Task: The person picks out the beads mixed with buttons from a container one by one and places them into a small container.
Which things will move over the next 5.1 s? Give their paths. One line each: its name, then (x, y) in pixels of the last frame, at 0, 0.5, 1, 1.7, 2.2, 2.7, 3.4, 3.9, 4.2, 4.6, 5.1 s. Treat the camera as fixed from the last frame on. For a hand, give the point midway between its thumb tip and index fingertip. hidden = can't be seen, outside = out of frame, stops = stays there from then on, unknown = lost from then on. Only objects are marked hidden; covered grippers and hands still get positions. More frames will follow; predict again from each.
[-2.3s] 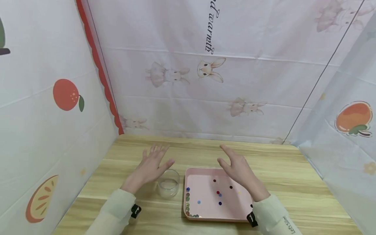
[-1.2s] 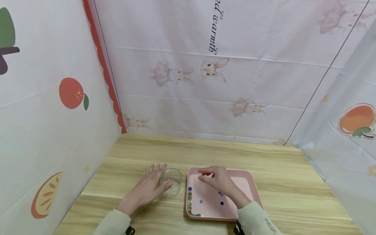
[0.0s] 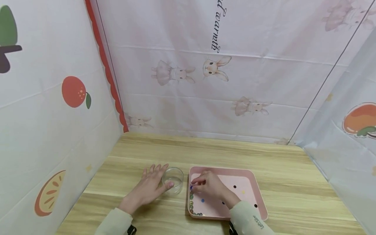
blue glass bead: (192, 188) (192, 188) (192, 187) (196, 172) (193, 167) (188, 166) (182, 168) (179, 170) (179, 171) (177, 173) (173, 180)
right hand: (189, 187) (189, 188) (190, 187) (193, 173) (192, 167) (185, 167) (180, 169) (178, 171) (176, 172) stops

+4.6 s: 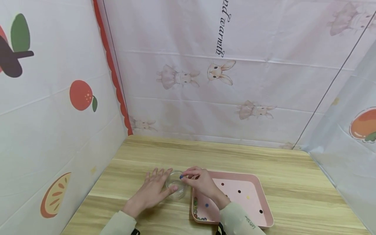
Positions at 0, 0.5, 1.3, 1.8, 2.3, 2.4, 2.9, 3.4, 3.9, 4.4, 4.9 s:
blue glass bead: (182, 177) (178, 184) (171, 197) stops
clear greenish glass bead: (196, 198) (196, 198) (196, 198) (196, 198) (196, 198) (196, 198) (196, 198) (196, 198) (196, 197) (198, 186) (196, 181)
right hand: (179, 178) (180, 178) (195, 182) (196, 189) (194, 193) (193, 195) (193, 197) (194, 198) (194, 198) (195, 186) (194, 180)

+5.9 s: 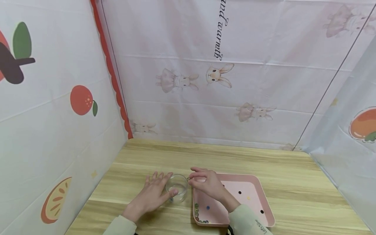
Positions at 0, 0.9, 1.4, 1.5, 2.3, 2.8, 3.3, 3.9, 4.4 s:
clear greenish glass bead: (189, 180) (182, 182) (180, 184) (180, 186) (181, 201) stops
right hand: (186, 180) (180, 183) (177, 184) (177, 184) (191, 180) (194, 184) (194, 192) (194, 198) (193, 202)

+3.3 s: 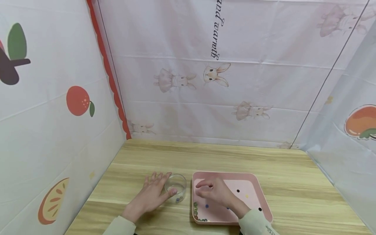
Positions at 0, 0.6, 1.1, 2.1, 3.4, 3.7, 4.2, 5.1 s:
green glass bead: (195, 204) (195, 204) (195, 204) (195, 203) (193, 177) (189, 176) (185, 175) (179, 178)
right hand: (193, 190) (193, 196) (192, 200) (193, 203) (190, 178) (187, 177) (181, 175) (176, 179)

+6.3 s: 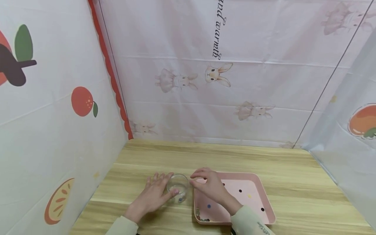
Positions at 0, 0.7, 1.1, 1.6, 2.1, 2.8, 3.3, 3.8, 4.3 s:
clear glass bead with green swirl: (198, 210) (198, 210) (198, 210) (198, 210) (198, 210) (198, 208) (198, 207) (200, 195) (203, 183)
right hand: (187, 180) (196, 186) (199, 194) (197, 201) (194, 204) (194, 207) (195, 207) (197, 196) (199, 184)

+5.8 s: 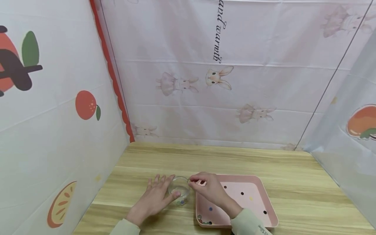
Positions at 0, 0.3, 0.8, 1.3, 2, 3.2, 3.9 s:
clear glass bead with green swirl: (189, 181) (187, 181) (183, 185) (180, 187) (182, 194) stops
right hand: (186, 182) (184, 183) (180, 186) (178, 188) (184, 185) (195, 214) (193, 218)

